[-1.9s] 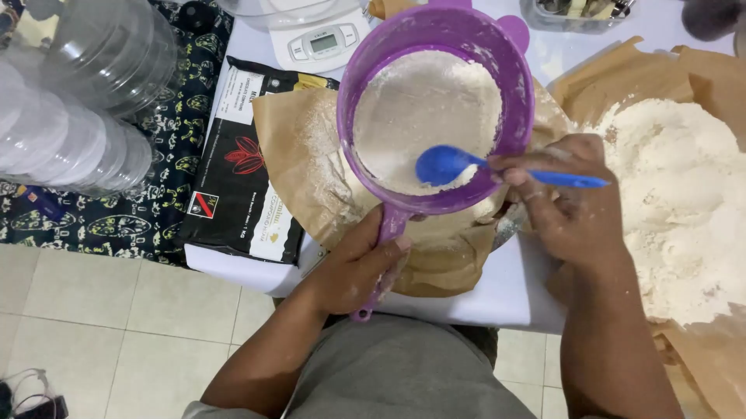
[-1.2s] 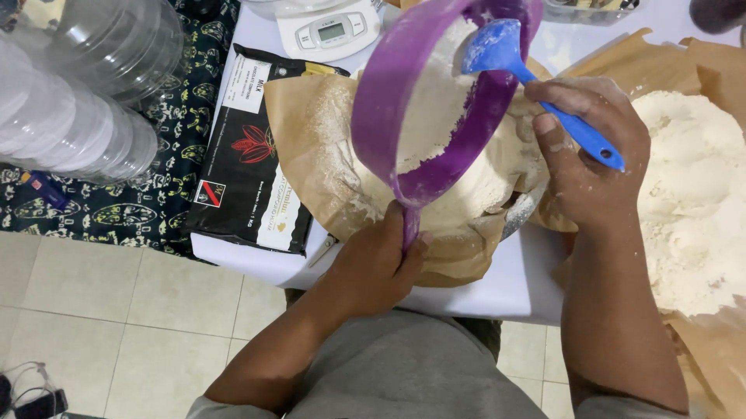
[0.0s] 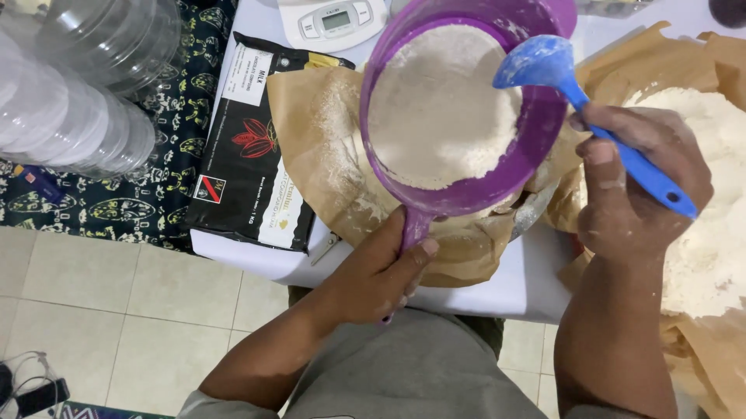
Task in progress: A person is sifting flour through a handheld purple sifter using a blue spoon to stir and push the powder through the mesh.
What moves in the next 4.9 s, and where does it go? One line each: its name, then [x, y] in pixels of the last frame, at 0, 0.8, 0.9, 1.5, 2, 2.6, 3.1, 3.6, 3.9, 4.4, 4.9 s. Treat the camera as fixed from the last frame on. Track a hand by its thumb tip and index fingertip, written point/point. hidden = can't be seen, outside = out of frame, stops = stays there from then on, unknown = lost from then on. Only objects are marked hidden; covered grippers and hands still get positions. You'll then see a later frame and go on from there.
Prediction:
purple handheld sifter: [457, 102] [452, 107] [458, 112] [472, 139] [466, 136] [467, 140] [459, 150] [457, 142] [458, 146] [458, 151] [457, 143]
blue plastic spoon: [580, 107] [501, 171] [496, 173] [484, 132] [513, 137] [495, 150] [498, 140] [490, 136] [462, 156] [500, 113] [490, 164]
left hand: [432, 245]/[437, 239] [433, 235]/[446, 215] [440, 239]/[455, 208] [446, 256]/[448, 267] [439, 248]/[458, 236] [445, 251]/[433, 264] [437, 261]/[444, 253] [433, 257]/[423, 267] [431, 269]/[445, 242] [429, 265]/[437, 263] [424, 258]/[444, 237]
right hand: [594, 137]/[588, 123] [503, 173]/[493, 178] [508, 169]/[488, 161] [515, 98]/[479, 124] [534, 156]/[505, 141] [519, 138]/[499, 143] [512, 126]/[500, 136] [506, 119]/[490, 127] [467, 138]/[461, 157] [515, 106]/[493, 112] [497, 154]/[489, 159]

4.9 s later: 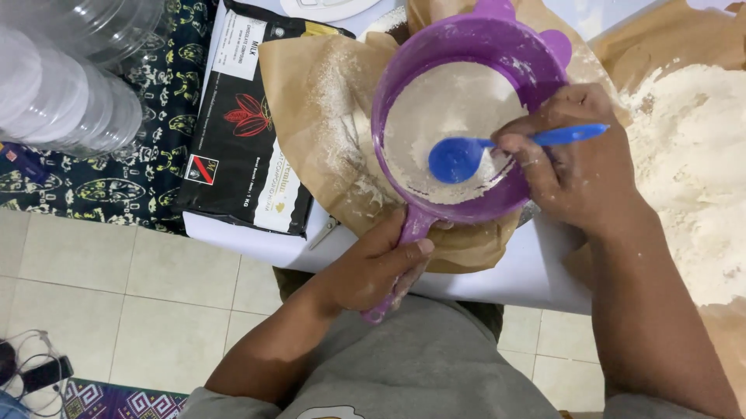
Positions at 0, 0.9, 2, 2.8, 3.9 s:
blue plastic spoon: [501, 145] [548, 107] [552, 102] [480, 126] [553, 107]
left hand: [429, 245]/[450, 222] [423, 239]/[416, 245] [434, 252]/[427, 256] [434, 247]/[422, 255] [429, 252]/[425, 249]
right hand: [510, 134]/[501, 139] [581, 91]/[556, 97] [579, 85]/[552, 91] [500, 107]/[478, 123] [579, 94]/[561, 102]

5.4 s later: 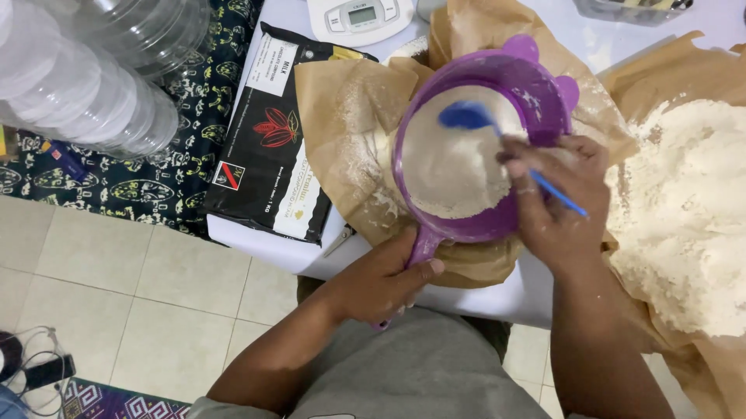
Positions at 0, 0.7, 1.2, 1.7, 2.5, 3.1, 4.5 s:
purple handheld sifter: [478, 149] [466, 118] [447, 107] [469, 120] [477, 136] [480, 133] [485, 140]
blue plastic spoon: [507, 145] [531, 135] [487, 173] [492, 159] [499, 173] [475, 190] [499, 177]
left hand: [440, 262]/[425, 269] [428, 246]/[420, 230] [428, 232]/[421, 227] [433, 248]/[438, 260] [439, 253]/[420, 260] [444, 257]/[435, 263] [450, 265]/[443, 263]
right hand: [511, 165]/[504, 166] [530, 141]/[522, 136] [490, 175]/[475, 171] [520, 150]/[490, 154] [514, 193]/[500, 172] [483, 202]/[473, 205] [512, 183]/[498, 187]

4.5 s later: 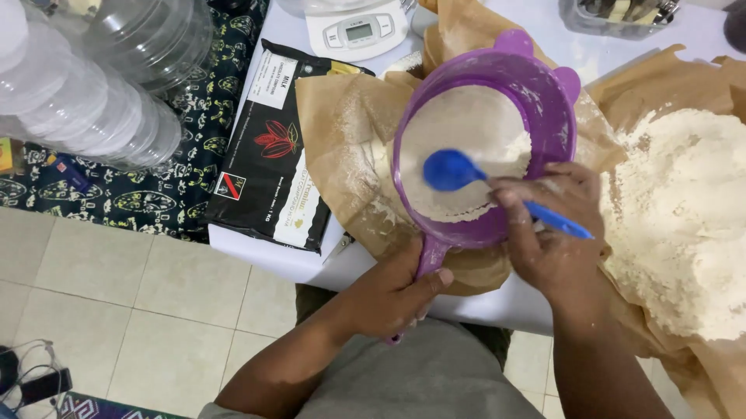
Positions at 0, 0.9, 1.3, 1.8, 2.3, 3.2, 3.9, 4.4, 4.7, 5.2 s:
purple handheld sifter: [481, 151] [479, 146] [479, 156] [475, 143] [478, 153] [467, 137] [479, 148] [497, 167] [488, 165] [473, 158]
blue plastic spoon: [495, 187] [555, 145] [508, 207] [475, 206] [526, 172] [554, 168] [540, 187] [522, 169] [547, 152] [485, 208]
left hand: [449, 274]/[442, 271] [439, 265]/[428, 261] [446, 273]/[447, 281] [437, 262]/[432, 271] [437, 268]/[440, 244] [428, 260]/[436, 245] [442, 267]/[428, 275] [454, 278]/[448, 283] [444, 275]/[463, 256] [436, 267]/[436, 268]
right hand: [508, 193]/[494, 197] [556, 173]/[547, 138] [523, 195]/[494, 200] [478, 219]/[467, 205] [536, 187]/[517, 175] [566, 188]/[539, 157] [550, 190]/[538, 181] [539, 152]/[516, 159] [559, 174]/[542, 150] [499, 221]/[475, 202]

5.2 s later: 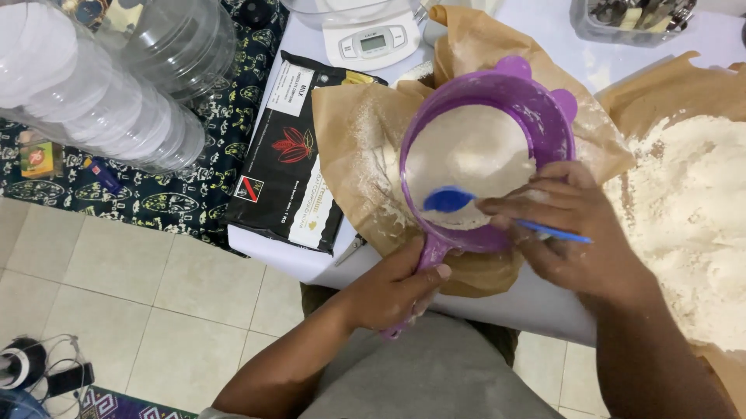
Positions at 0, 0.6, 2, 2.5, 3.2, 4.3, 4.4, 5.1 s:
purple handheld sifter: [484, 164] [487, 156] [450, 103] [464, 118] [467, 123] [475, 136] [478, 137] [489, 144]
blue plastic spoon: [495, 213] [554, 159] [729, 177] [726, 189] [723, 200] [745, 232] outside outside
left hand: [446, 270]/[446, 271] [436, 264]/[432, 267] [425, 219]/[443, 202] [440, 226]/[424, 250] [439, 231]/[435, 243] [443, 241]/[429, 263] [445, 241]/[430, 261] [450, 248]/[447, 262]
right hand: [509, 226]/[485, 207] [562, 166]/[541, 159] outside unknown

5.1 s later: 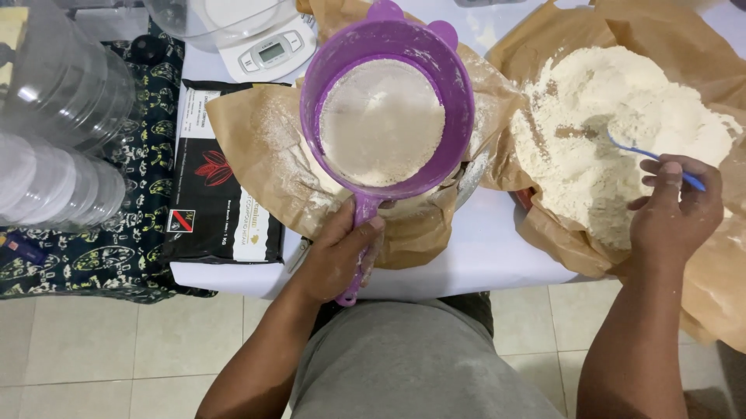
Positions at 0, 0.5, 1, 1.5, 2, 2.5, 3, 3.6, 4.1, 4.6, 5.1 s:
purple handheld sifter: [386, 114] [394, 122] [423, 114] [423, 120] [417, 124] [411, 120] [395, 122] [398, 128] [393, 125] [393, 127] [401, 133]
blue plastic spoon: [647, 155] [647, 159] [671, 112] [474, 108] [460, 120] [453, 114] [444, 120] [475, 131] [416, 176] [410, 166] [404, 154]
left hand: [380, 219]/[381, 234] [388, 224]/[385, 243] [423, 212]/[430, 207] [418, 221]/[427, 211] [407, 225]/[414, 233] [400, 227]/[409, 232] [391, 227]/[396, 239] [400, 236]/[403, 241] [396, 230]/[410, 203] [393, 233]/[407, 212] [398, 241]/[404, 230]
right hand: [676, 161]/[670, 164] [678, 171]/[675, 171] [725, 139]/[701, 134] [505, 127]/[496, 123] [490, 138]/[479, 128] [488, 146]/[468, 130] [495, 152]/[472, 132] [536, 121]/[517, 131] [465, 167]/[446, 171] [458, 149]/[444, 159] [452, 136]/[435, 146]

